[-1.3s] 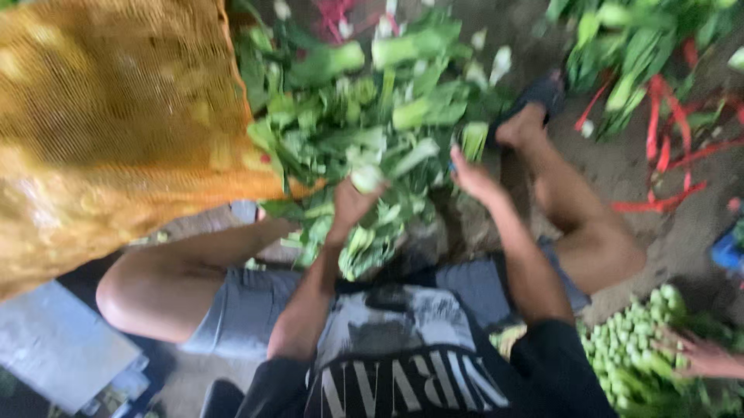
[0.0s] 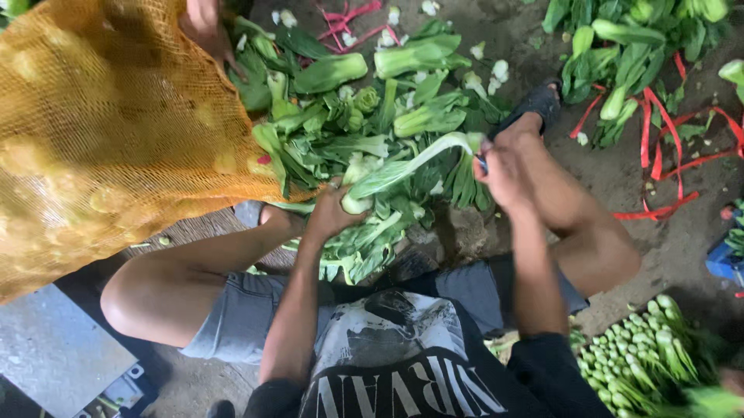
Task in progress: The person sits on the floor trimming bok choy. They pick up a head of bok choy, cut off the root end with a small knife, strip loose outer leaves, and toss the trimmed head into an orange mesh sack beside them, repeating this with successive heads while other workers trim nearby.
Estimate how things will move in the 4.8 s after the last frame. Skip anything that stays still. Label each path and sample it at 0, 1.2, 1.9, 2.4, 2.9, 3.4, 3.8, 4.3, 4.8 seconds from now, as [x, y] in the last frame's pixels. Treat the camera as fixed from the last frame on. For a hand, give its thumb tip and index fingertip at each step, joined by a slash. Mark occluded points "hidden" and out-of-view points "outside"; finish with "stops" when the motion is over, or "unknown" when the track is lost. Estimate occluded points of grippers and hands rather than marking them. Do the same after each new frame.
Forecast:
small blue-handled knife: [481, 164] [423, 170] [431, 176] [388, 187] [530, 119] [419, 174] [497, 183] [427, 180] [439, 182]
bok choy head with thick white base: [356, 204] [374, 207] [375, 206] [372, 207] outside hidden hidden hidden hidden
pale green bok choy head: [430, 117] [430, 117] [430, 117] [430, 117] [430, 117] [414, 121] [391, 169] [395, 193] [399, 200]
loose bok choy outer leaf: [409, 165] [401, 183] [401, 183] [401, 183] [401, 183] hidden hidden hidden hidden
left hand: [367, 216]/[358, 189] [389, 222]/[388, 201] [390, 227]/[392, 209] [333, 176]/[349, 165] [355, 172]/[371, 180] [361, 146]/[399, 156] [411, 172]/[399, 127] [421, 195]/[417, 163] [423, 206]/[420, 178]
right hand: [478, 153]/[477, 178] [433, 157]/[438, 177] [436, 161]/[430, 180] [368, 199]/[373, 192] [544, 67]/[545, 70] [411, 142]/[420, 139] [478, 189]/[476, 178] [437, 157]/[447, 173] [439, 164]/[449, 179]

